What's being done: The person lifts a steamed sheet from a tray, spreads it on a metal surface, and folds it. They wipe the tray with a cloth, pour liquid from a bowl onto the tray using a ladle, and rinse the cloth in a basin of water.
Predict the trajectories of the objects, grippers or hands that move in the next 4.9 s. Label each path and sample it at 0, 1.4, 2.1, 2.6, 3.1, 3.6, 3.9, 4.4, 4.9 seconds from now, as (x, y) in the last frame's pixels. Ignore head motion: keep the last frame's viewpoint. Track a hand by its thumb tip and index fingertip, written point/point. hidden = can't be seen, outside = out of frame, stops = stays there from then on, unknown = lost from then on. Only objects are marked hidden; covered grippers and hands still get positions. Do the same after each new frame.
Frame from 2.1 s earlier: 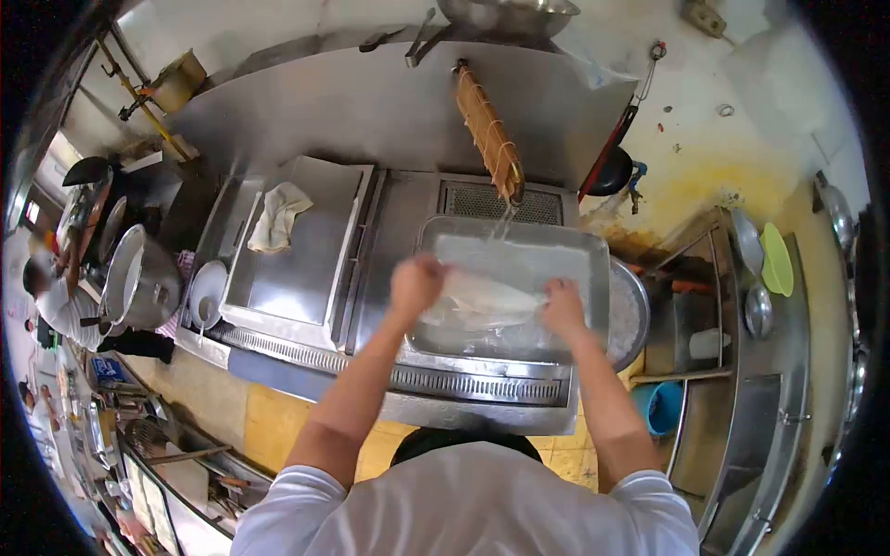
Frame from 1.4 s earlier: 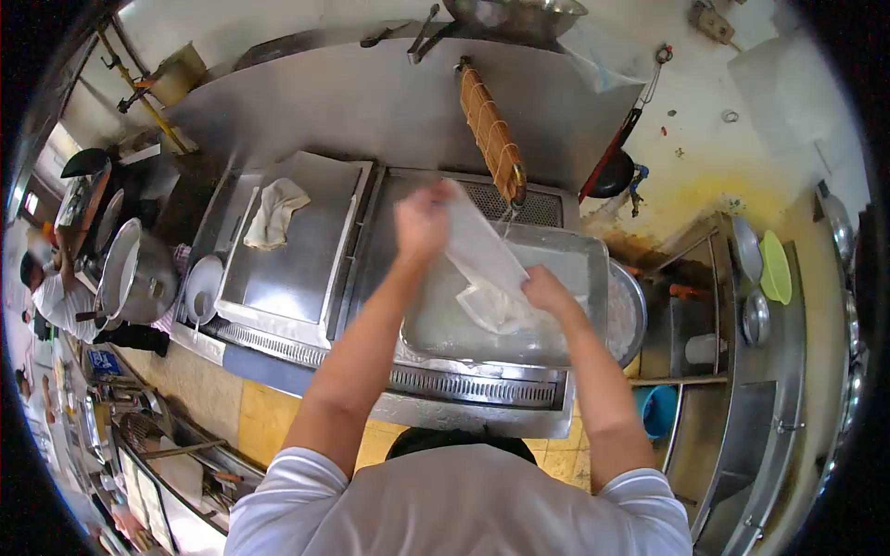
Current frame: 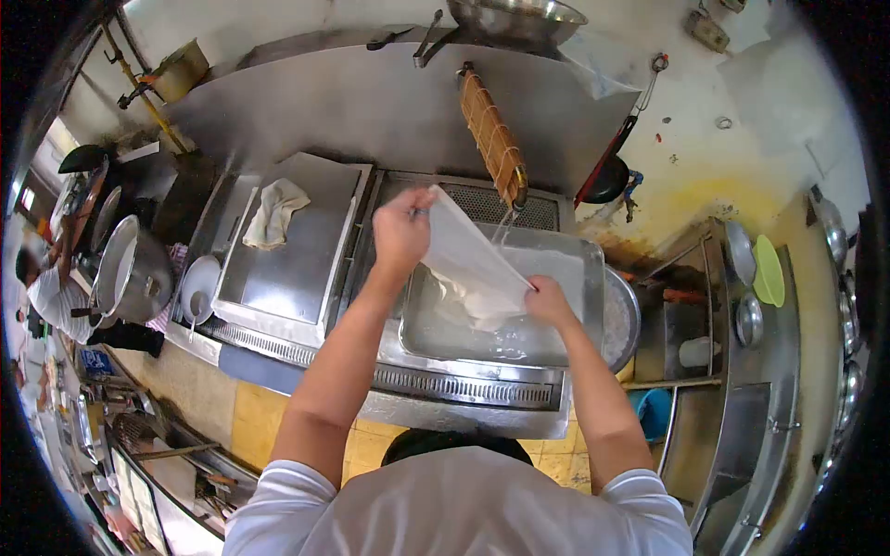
wet white cloth: (473, 267) (541, 290) (514, 278) (515, 288) (476, 278) stops
left hand: (430, 200)/(431, 192) (360, 233)/(357, 231) (443, 321)/(447, 305) (531, 245)/(523, 245) (399, 399)/(390, 394) (320, 472)/(315, 464) (296, 521)/(275, 508) outside (230, 513)/(223, 511)
right hand: (526, 288)/(523, 287) (747, 277)/(741, 278) (573, 334)/(568, 320) (557, 343)/(555, 340) (477, 237)/(476, 232) (364, 366)/(353, 356) (284, 496)/(270, 479) (254, 534)/(251, 525) (210, 512)/(205, 507)

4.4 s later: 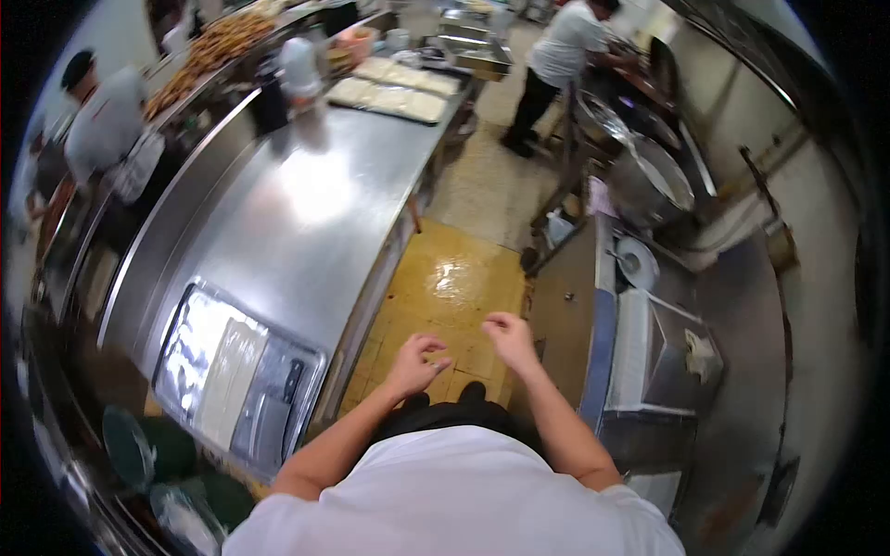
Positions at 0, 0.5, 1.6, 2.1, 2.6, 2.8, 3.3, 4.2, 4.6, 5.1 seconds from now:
long-handled metal ladle: (630, 158) (630, 158) (646, 124) (663, 163) (658, 166) (669, 180) (669, 174) (661, 169) (678, 180) (664, 174)
left hand: (446, 362)/(441, 348) (499, 290)/(494, 276) (600, 158)/(600, 156) (643, 145)/(645, 144) (645, 161)/(645, 161) stops
right hand: (486, 325)/(489, 319) (510, 267)/(509, 258) (648, 125)/(644, 116) (682, 169)/(682, 173) (662, 179)/(664, 178) (674, 199)/(676, 196) (682, 182)/(686, 189) (669, 181)/(669, 184) (689, 193)/(689, 199) (669, 191)/(669, 194)

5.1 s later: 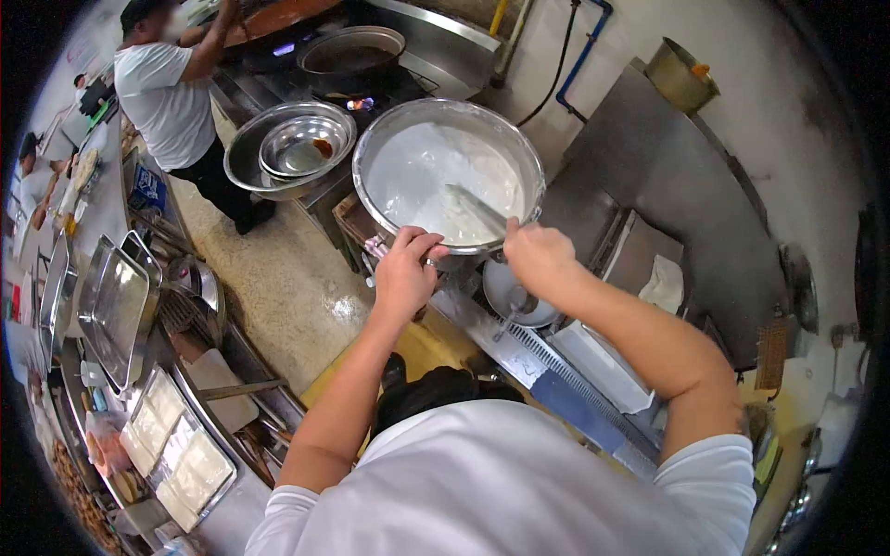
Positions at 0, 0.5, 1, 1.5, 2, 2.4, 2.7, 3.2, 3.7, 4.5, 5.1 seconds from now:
long-handled metal ladle: (483, 210) (501, 228) (525, 209) (491, 200) (490, 228) (526, 213) (483, 222) (507, 227) (498, 222) (515, 187) (504, 225)
right hand: (526, 251)/(525, 244) (553, 238)/(562, 240) (568, 228)/(581, 230) (536, 248)/(535, 241) (525, 241)/(536, 246) (560, 226)/(578, 232) (513, 251)/(521, 246) (537, 233)/(557, 236) (539, 249)/(546, 267) (576, 274)/(580, 257) (575, 281)/(570, 272)

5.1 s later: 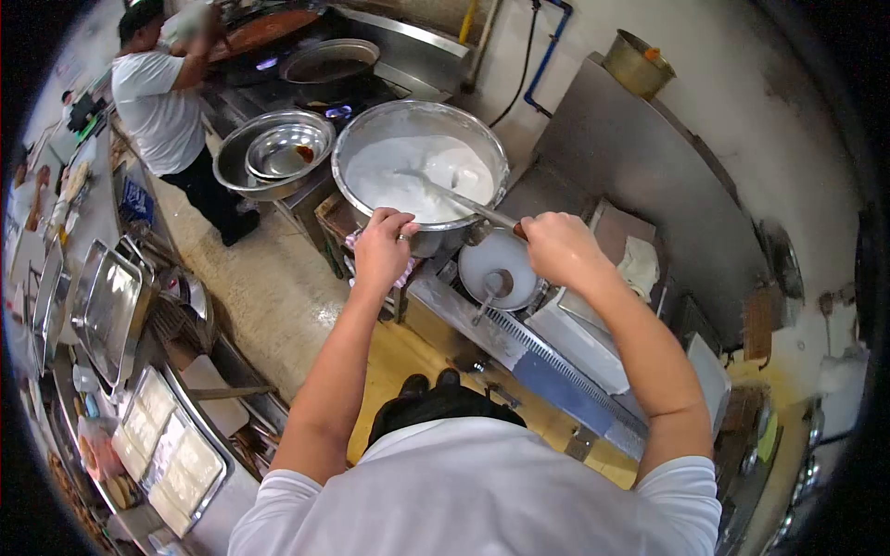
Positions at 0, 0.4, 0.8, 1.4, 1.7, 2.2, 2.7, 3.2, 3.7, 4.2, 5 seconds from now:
long-handled metal ladle: (470, 204) (448, 219) (446, 217) (509, 199) stops
steel steamer lid: (619, 271) (619, 271) (619, 271) (619, 271) (619, 271) (623, 283) (673, 263) (565, 399) outside outside outside
crumpled off-white rag: (638, 267) (638, 267) (638, 267) (638, 267) (638, 267) (644, 266) (697, 264) (613, 487) outside outside outside
left hand: (415, 226)/(410, 220) (412, 225)/(410, 216) (413, 228)/(414, 217) (541, 341)/(543, 323) (601, 347)/(602, 334) (553, 375)/(549, 361) (520, 395)/(518, 381) (418, 532)/(415, 523) outside outside outside
right hand: (535, 242)/(531, 236) (501, 232)/(501, 224) (465, 264)/(483, 209) (599, 358)/(613, 337) (654, 290)/(660, 287) (652, 265)/(658, 266) (693, 271)/(701, 272) (572, 457)/(608, 444) outside outside outside

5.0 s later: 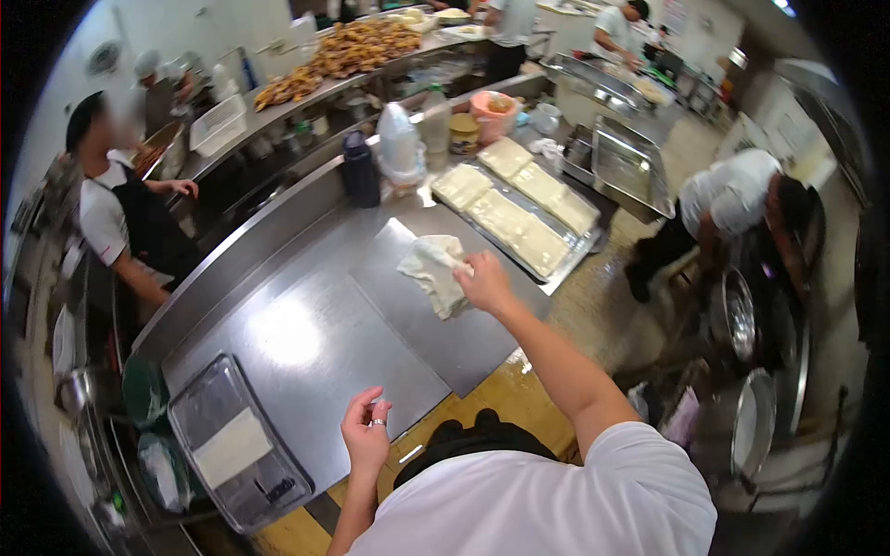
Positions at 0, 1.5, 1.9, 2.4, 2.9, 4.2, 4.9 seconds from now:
steel steamer lid: (448, 295) (455, 350) stops
left hand: (382, 405)/(381, 392) outside outside outside outside outside outside
right hand: (457, 275)/(468, 263) outside outside outside outside outside outside

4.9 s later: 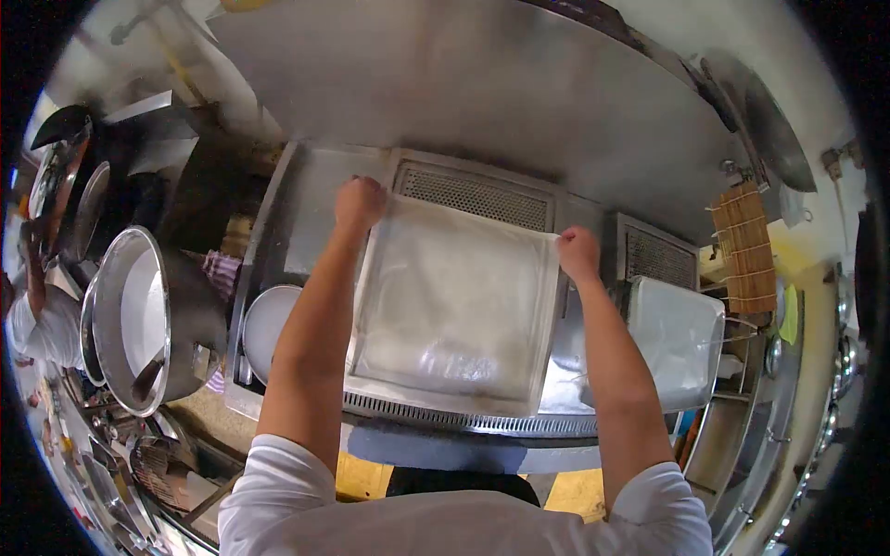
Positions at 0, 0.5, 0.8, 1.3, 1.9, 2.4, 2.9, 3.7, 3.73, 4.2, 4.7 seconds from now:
white cloth with steamed rice sheet: (452, 299) (448, 325) (449, 440) outside outside outside outside outside outside outside outside
left hand: (378, 189)/(375, 189) (326, 222)/(327, 220) (242, 419)/(234, 424) outside unknown
right hand: (561, 237)/(565, 236) (593, 264)/(597, 261) (648, 384)/(654, 384) unknown

